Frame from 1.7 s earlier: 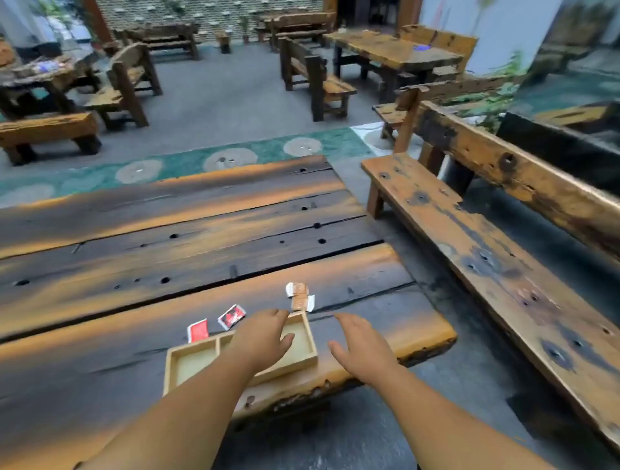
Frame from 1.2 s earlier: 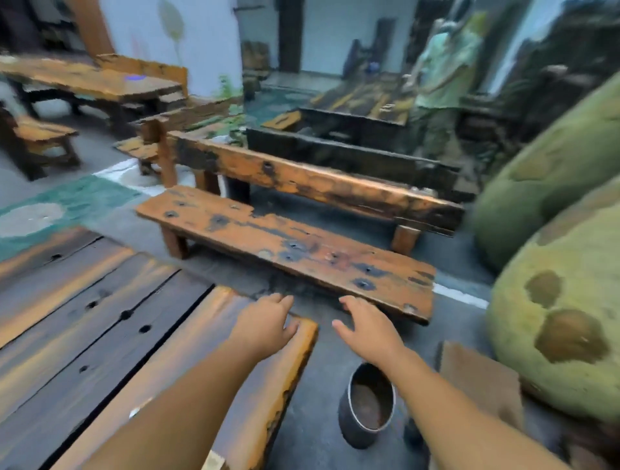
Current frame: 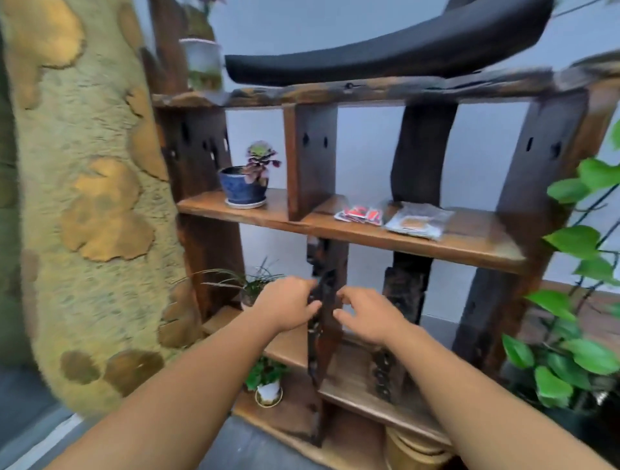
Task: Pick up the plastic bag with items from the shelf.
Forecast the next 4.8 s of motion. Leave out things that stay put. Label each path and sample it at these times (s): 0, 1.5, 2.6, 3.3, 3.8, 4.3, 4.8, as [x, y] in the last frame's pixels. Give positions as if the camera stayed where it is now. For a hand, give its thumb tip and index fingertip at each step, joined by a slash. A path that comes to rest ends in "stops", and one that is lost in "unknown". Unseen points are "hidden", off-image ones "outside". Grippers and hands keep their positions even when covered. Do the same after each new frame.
clear zip bag for red packets: [359, 212] [368, 216] [285, 222] outside hidden hidden hidden
clear zip bag of white and brown packets: [418, 221] [422, 231] [357, 220] outside hidden hidden hidden
bunch of red packets: [359, 214] [367, 222] [286, 232] outside hidden hidden hidden
left hand: [321, 300]/[314, 290] [388, 196]/[384, 193] [318, 182]/[301, 189] outside unknown
right hand: [334, 309]/[338, 295] [410, 199]/[420, 207] [324, 174]/[340, 186] outside unknown

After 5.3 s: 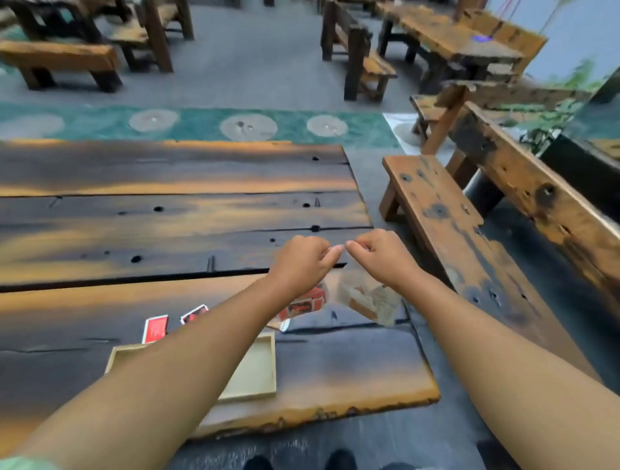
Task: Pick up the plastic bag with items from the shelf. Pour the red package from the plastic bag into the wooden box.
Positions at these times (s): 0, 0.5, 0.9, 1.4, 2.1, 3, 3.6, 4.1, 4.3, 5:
clear zip bag for red packets: [304, 297] [330, 356] [319, 338] [317, 339] [325, 319] [315, 332] [275, 341] [213, 347] [176, 354] [162, 346]
clear zip bag of white and brown packets: [368, 297] [370, 341] [365, 334] [364, 342] [365, 324] stops
bunch of red packets: [304, 303] [330, 363] [319, 349] [316, 354] [329, 344] [324, 362] [290, 369] [218, 383] [172, 398] [151, 386]
left hand: [339, 244]/[313, 265] [346, 315]/[330, 335] [335, 290]/[323, 302] [330, 287]/[319, 297] [316, 313]/[312, 309] [315, 344]/[309, 341] [268, 352]/[267, 338] [213, 361]/[204, 339] [168, 371]/[168, 343] [150, 293]/[159, 283]
right hand: [349, 240]/[373, 255] [352, 304]/[374, 310] [347, 286]/[361, 292] [346, 284]/[351, 293] [344, 310]/[344, 296] [329, 338]/[336, 322] [291, 341]/[297, 347] [227, 355]/[230, 354] [190, 365]/[195, 364] [177, 349]/[178, 349]

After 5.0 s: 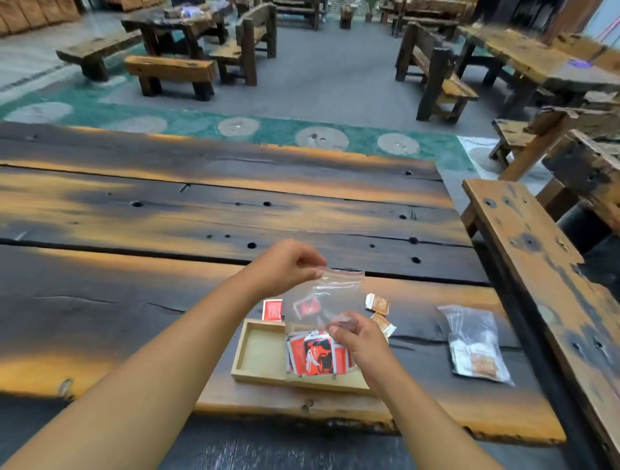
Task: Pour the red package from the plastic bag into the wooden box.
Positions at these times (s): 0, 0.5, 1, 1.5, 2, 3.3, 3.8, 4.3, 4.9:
clear zip bag for red packets: [323, 322] [319, 318] [334, 335] [336, 344] [330, 359] [328, 346] [326, 348] [334, 343] [304, 265]
bunch of red packets: [319, 355] [315, 335] hidden hidden hidden [327, 352] [325, 353] [343, 360] [299, 306]
left hand: [321, 272]/[324, 264] [315, 302]/[313, 307] [330, 338]/[335, 325] [322, 336]/[333, 333] [340, 327]/[331, 337] [296, 331]/[291, 332] [288, 320]/[292, 323] [302, 369]/[306, 310] [305, 257]/[305, 222]
right hand: [328, 328]/[330, 327] [344, 318]/[345, 306] [330, 313]/[335, 323] [343, 337]/[338, 344] [326, 341]/[327, 350] [356, 320]/[365, 327] [368, 321]/[362, 326] [361, 305]/[351, 301] [341, 209]/[341, 200]

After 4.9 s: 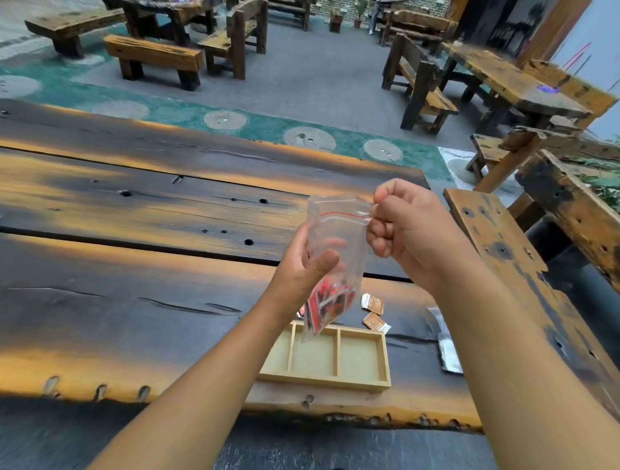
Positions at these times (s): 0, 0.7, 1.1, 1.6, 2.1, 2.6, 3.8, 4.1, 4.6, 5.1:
clear zip bag for red packets: [334, 264] [317, 276] [308, 327] [288, 353] [278, 352] [275, 350] [314, 330] [350, 336] [424, 336] [415, 337]
bunch of red packets: [328, 302] [330, 318] [314, 365] [300, 385] [283, 372] [269, 347] [266, 341] stops
left hand: [342, 256]/[326, 222] [311, 248]/[326, 252] [288, 297]/[322, 314] [266, 329]/[304, 346] [258, 334]/[295, 348] [253, 331]/[275, 332] [301, 319]/[302, 317] [342, 328]/[343, 314] [397, 324]/[398, 322] [388, 324]/[386, 325]
right hand: [374, 211]/[378, 203] [340, 268]/[341, 266] [319, 356]/[310, 349] [294, 369]/[292, 385] [288, 363]/[286, 382] [289, 359]/[285, 369] [323, 355]/[322, 345] [372, 337]/[374, 348] [441, 335]/[452, 343] [433, 336]/[440, 344]

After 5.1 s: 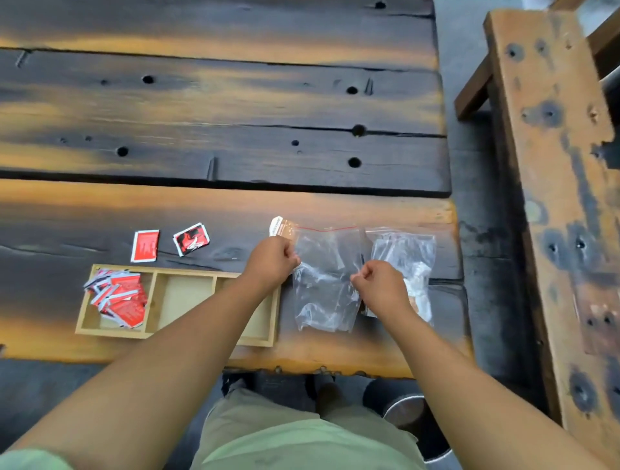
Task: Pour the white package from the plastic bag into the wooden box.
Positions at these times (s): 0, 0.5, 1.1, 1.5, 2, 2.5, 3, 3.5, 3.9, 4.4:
clear zip bag of white and brown packets: [405, 269] [405, 269] [405, 269] [398, 275] [416, 279] [323, 222] [144, 229] [135, 271] [135, 297] [191, 329]
left hand: [297, 260]/[290, 263] [302, 259]/[288, 259] [350, 267]/[342, 276] [383, 298]/[373, 284] [401, 291]/[394, 290] [303, 260]/[301, 245] outside/[47, 166] [51, 238]/[33, 248] [126, 282]/[111, 284] [161, 351]/[179, 320]
right hand: [356, 275]/[363, 285] [353, 275]/[364, 282] [397, 287]/[401, 294] [418, 299]/[433, 292] [418, 301]/[441, 307] [326, 247]/[326, 237] [147, 270]/[141, 238] [146, 301]/[151, 279] [124, 281]/[133, 301] [170, 322]/[168, 331]

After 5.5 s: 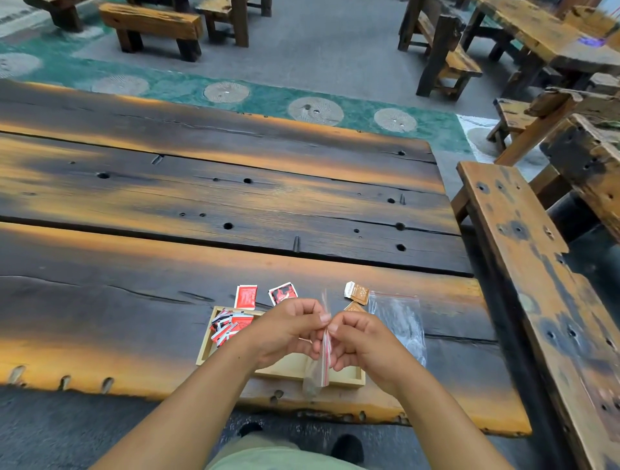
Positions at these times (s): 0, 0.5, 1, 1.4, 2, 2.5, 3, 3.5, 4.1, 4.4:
clear zip bag of white and brown packets: [321, 349] [322, 349] [329, 345] [335, 342] [342, 261] [368, 246] [328, 309] [332, 348] [340, 363] [343, 361]
left hand: [335, 317]/[329, 327] [316, 329]/[323, 331] [286, 326]/[284, 326] [275, 314]/[286, 305] [359, 284]/[341, 198] [390, 219]/[378, 186] [334, 251]/[352, 258] [334, 308]/[352, 324] [322, 325]/[352, 354] [329, 327]/[347, 349]
right hand: [327, 328]/[325, 340] [336, 332]/[328, 344] [374, 327]/[378, 340] [368, 311]/[368, 326] [402, 217]/[399, 232] [424, 213]/[409, 224] [348, 335]/[336, 327] [340, 367]/[332, 369] [348, 376]/[337, 382] [352, 374]/[340, 381]

